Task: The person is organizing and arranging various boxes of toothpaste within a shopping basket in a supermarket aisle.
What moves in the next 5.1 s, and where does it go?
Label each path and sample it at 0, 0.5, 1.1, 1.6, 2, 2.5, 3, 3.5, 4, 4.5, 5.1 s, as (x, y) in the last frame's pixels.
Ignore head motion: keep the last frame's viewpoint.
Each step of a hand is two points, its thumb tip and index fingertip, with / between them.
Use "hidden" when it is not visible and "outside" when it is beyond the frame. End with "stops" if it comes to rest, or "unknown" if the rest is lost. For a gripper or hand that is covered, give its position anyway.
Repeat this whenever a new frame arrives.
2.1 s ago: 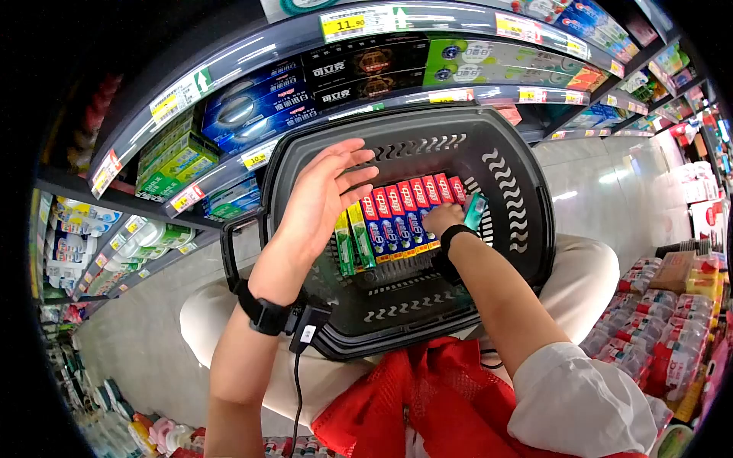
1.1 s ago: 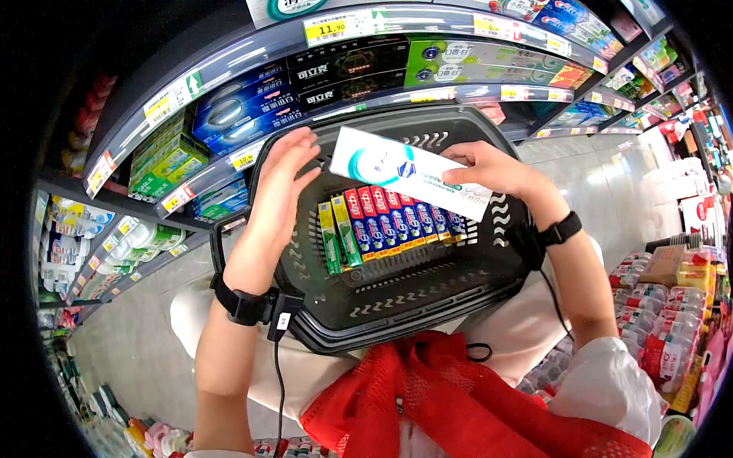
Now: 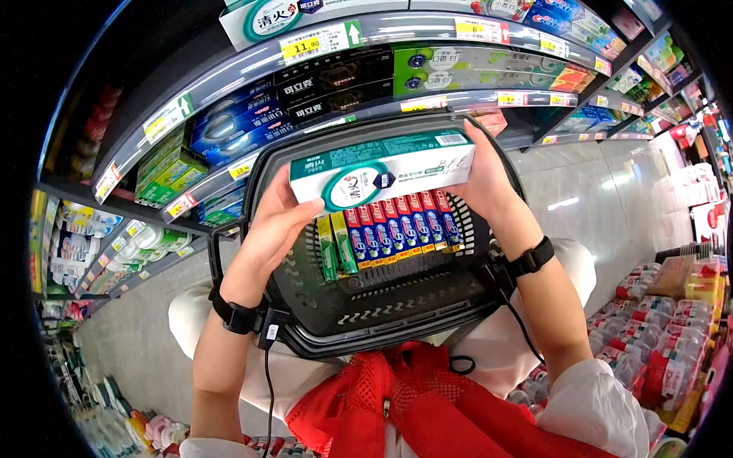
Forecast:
white and teal toothpaste box: (383, 169) (379, 141) (380, 167) (372, 172) (364, 167) (374, 168) (380, 167) (378, 175) (376, 176) (348, 149) outside
left hand: (320, 194)/(316, 158) (298, 172)/(299, 145) (310, 177)/(309, 159) (322, 199)/(306, 163) (287, 161)/(300, 167) (275, 158)/(311, 173) (288, 165)/(314, 170) (281, 163)/(319, 184) (309, 178)/(303, 168) (281, 195)/(247, 155) (225, 180)/(191, 142)
right hand: (465, 121)/(435, 125) (452, 128)/(440, 113) (468, 114)/(431, 121) (452, 130)/(432, 138) (458, 125)/(431, 139) (466, 121)/(434, 138) (477, 114)/(446, 129) (479, 115)/(446, 139) (440, 143)/(439, 139) (408, 123)/(369, 84) outside

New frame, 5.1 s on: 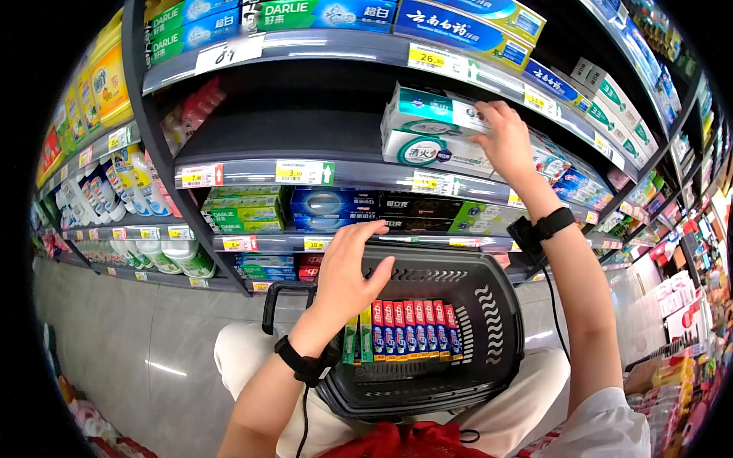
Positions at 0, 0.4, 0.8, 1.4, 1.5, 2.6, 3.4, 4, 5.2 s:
white and teal toothpaste box: (444, 116) (446, 115) (446, 117) hidden hidden hidden (589, 164) stops
right hand: (477, 134)/(478, 103) (464, 127)/(470, 98) (428, 97)/(445, 83) (502, 288)/(518, 276) (503, 294)/(516, 287) (509, 310)/(518, 299) (510, 311)/(518, 300) (452, 313)/(451, 310) (507, 337)/(501, 331)

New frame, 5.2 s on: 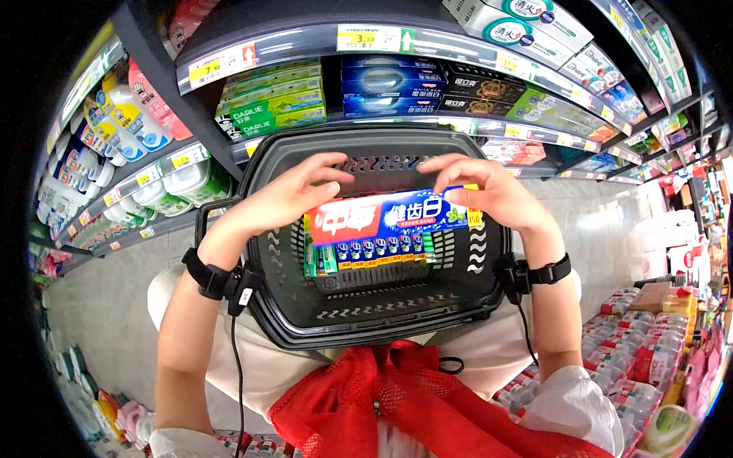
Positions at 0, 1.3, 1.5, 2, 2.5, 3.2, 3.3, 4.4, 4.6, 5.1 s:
red and blue toothpaste box: (392, 214) (382, 157) (388, 155) (369, 130) outside (395, 8) stops
red and blue toothpaste box: (417, 240) (417, 240) (417, 240) (417, 240) (417, 240) (417, 240) (417, 240) (417, 240) (416, 221) (448, 215)
left hand: (336, 187)/(344, 155) (308, 145)/(326, 149) (318, 150)/(329, 151) (310, 154)/(302, 119) outside outside outside (424, 249)/(423, 248) (426, 247)/(424, 245) (414, 167)/(412, 175)
right hand: (448, 198)/(438, 190) (455, 134)/(435, 137) (459, 134)/(445, 124) (459, 142)/(448, 111) (491, 136)/(472, 101) (492, 134)/(474, 99) (501, 129)/(484, 96) (570, 149)/(560, 136) (576, 148)/(564, 134) (532, 141)/(515, 134)

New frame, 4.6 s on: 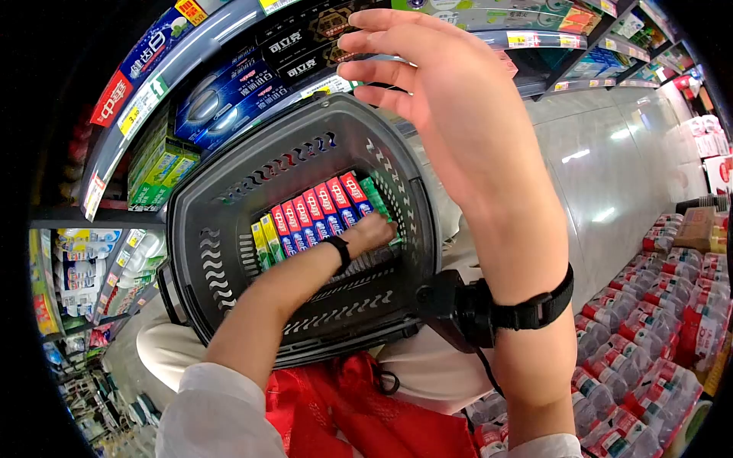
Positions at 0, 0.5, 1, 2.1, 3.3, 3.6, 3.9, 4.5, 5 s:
red and blue toothpaste box: (362, 203) (318, 218) (212, 229) (196, 230) (227, 198) (225, 201) (224, 201) (221, 196) (181, 156)
left hand: (386, 226)/(385, 224) (245, 188)/(264, 188) (164, 232)/(184, 211) (135, 232)/(167, 218) (229, 118)/(231, 47) (225, 114)/(233, 50) (227, 113)/(232, 53) (232, 92)/(233, 56) (123, 197)/(158, 166)
right hand: (383, 34)/(351, 26) (293, 87)/(287, 89) (211, 246)/(226, 229) (218, 186)/(227, 185) (217, 165)/(253, 140) (210, 171)/(243, 142) (214, 172)/(252, 144) (216, 165)/(248, 139) (238, 51)/(246, 77)

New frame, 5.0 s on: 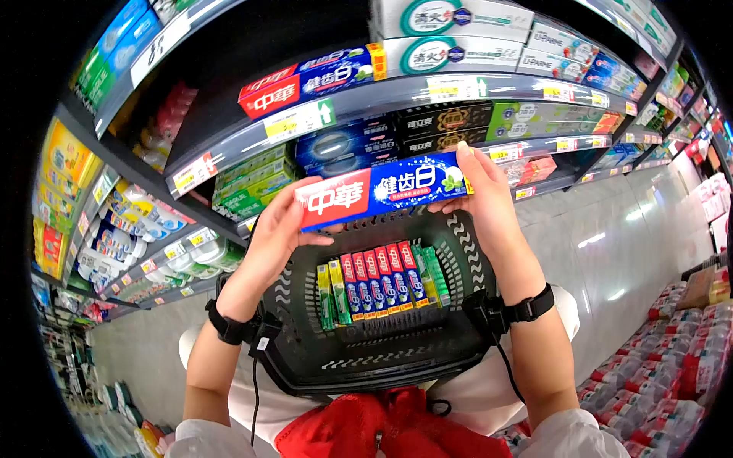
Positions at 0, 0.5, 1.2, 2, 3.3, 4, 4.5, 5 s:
black shopping basket: (376, 289) (376, 289) (376, 289) (376, 289) (393, 282) (386, 288) (358, 290) (358, 290)
red and blue toothpaste box: (312, 80) (312, 80) (312, 80) (317, 57) hidden hidden hidden hidden
red and blue toothpaste box: (384, 189) (332, 183) (313, 73) (316, 78) (311, 81) stops
red and blue toothpaste box: (412, 273) (412, 273) (412, 273) (412, 273) (412, 269) (424, 251) (346, 251) (365, 225)
left hand: (294, 193)/(323, 183) (304, 218)/(293, 175) (301, 75)/(303, 52) (292, 59)/(284, 55) (425, 298)/(433, 291) (385, 219)/(389, 221) (290, 228)/(305, 222) (319, 256)/(329, 242)
right hand: (459, 142)/(442, 155) (416, 170)/(399, 150) (442, 159)/(419, 148) (435, 158)/(412, 151) (473, 219)/(474, 211) (446, 208)/(464, 205) (380, 257)/(386, 260) (344, 254)/(346, 239)

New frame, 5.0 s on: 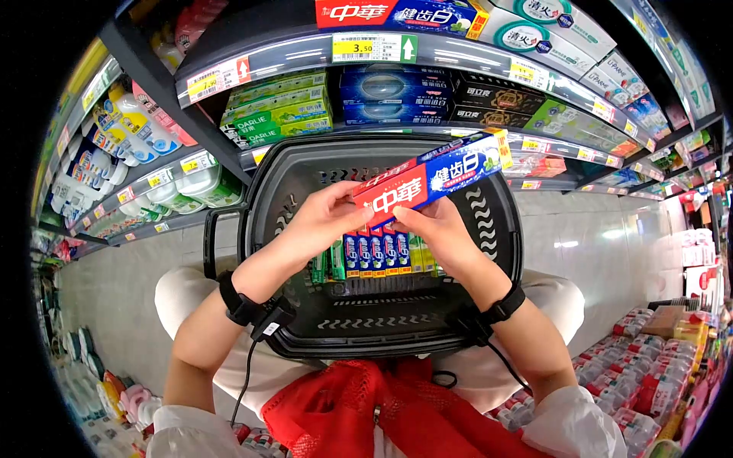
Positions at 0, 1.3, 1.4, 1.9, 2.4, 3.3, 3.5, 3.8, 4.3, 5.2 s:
red and blue toothpaste box: (429, 177) (402, 160) (403, 161) (407, 177) (416, 173) (425, 189) (415, 199) (417, 206) outside outside
left hand: (369, 202)/(373, 188) (311, 147)/(327, 144) (314, 148)/(327, 143) (342, 191)/(338, 156) (335, 168)/(333, 136) (345, 190)/(330, 138) (365, 231)/(360, 175) (379, 260)/(382, 201) outside (402, 4)/outside

